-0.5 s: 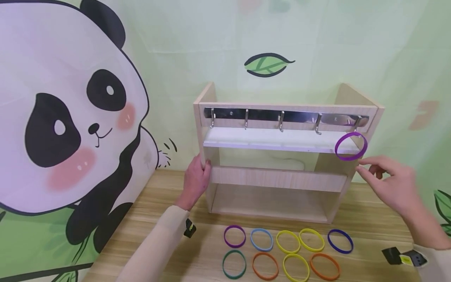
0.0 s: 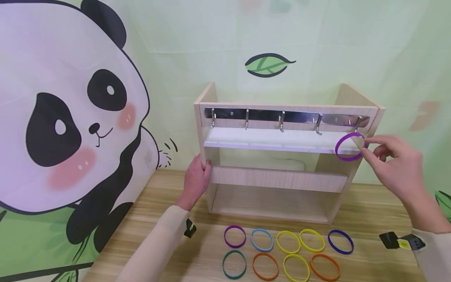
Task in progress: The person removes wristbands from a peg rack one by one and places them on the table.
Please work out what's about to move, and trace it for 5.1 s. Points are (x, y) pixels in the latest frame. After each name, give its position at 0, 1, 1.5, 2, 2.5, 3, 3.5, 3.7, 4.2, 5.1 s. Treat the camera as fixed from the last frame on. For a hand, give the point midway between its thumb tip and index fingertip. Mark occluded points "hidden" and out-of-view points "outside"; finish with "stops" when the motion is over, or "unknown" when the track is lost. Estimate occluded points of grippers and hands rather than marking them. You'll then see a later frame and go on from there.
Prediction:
purple wristband: (351, 147) (349, 147) (351, 149) (353, 150) (355, 150) (358, 156) (354, 180) (353, 190) (352, 210) (350, 244)
right hand: (350, 146) (345, 137) (346, 138) (349, 139) (351, 139) (354, 143) (343, 163) (342, 175) (337, 192) (338, 226)

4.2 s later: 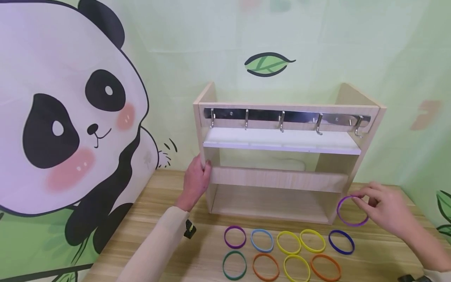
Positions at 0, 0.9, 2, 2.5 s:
purple wristband: (353, 211) (351, 244) (359, 270) (365, 272)
right hand: (337, 192) (338, 226) (345, 250) (349, 252)

